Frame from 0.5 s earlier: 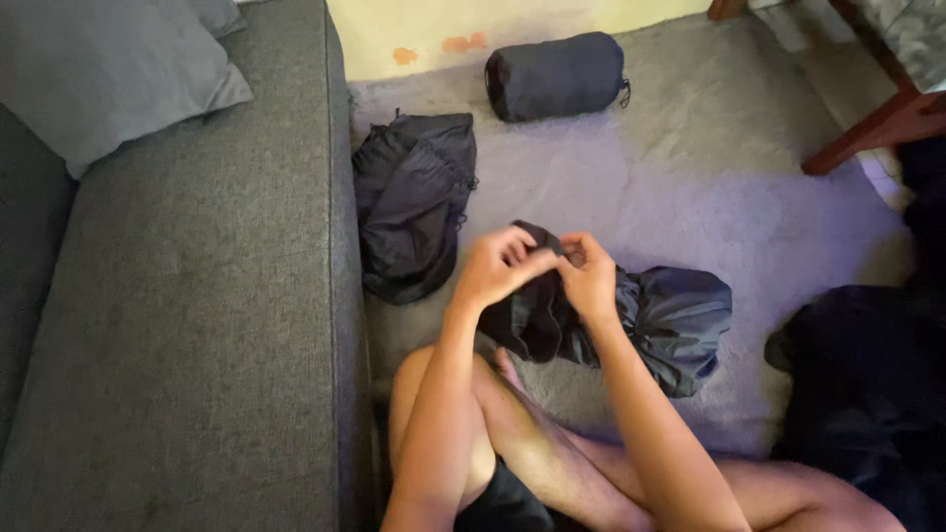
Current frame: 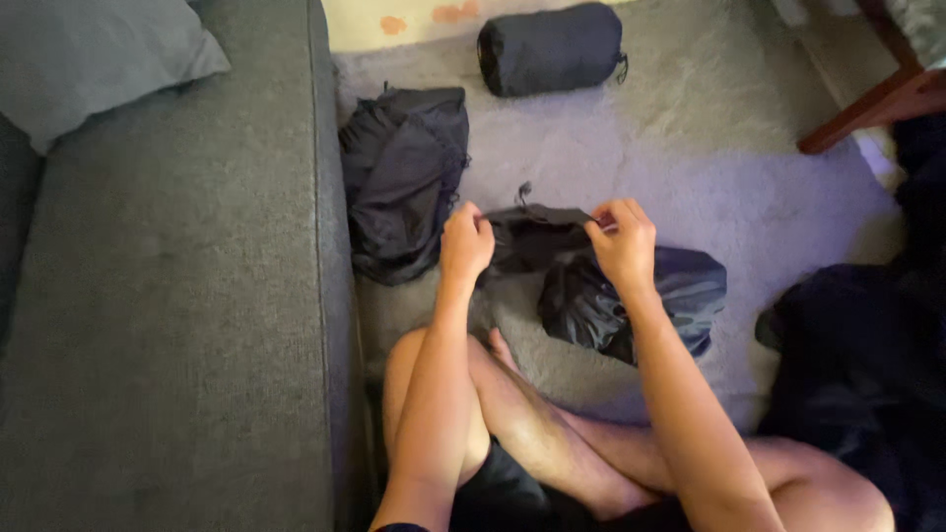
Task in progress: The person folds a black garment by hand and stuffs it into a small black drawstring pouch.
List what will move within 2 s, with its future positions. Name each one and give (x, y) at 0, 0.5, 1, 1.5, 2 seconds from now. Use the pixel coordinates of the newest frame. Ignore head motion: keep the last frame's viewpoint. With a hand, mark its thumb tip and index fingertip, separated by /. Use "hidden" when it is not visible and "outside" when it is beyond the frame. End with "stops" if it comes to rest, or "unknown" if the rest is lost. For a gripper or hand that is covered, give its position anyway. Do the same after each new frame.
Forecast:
small black drawstring pouch: (532, 239) (529, 241) (530, 254) (522, 259) (517, 263)
folded black garment: (643, 303) (643, 303) (649, 341) (656, 366) (653, 384)
left hand: (484, 219)/(481, 221) (527, 229)/(514, 230) (527, 229)/(518, 231) (544, 251)/(526, 246) (539, 273)/(538, 268)
right hand: (593, 223)/(599, 216) (581, 289)/(595, 219) (599, 351)/(615, 282) (578, 374)/(557, 297) (584, 370)/(559, 314)

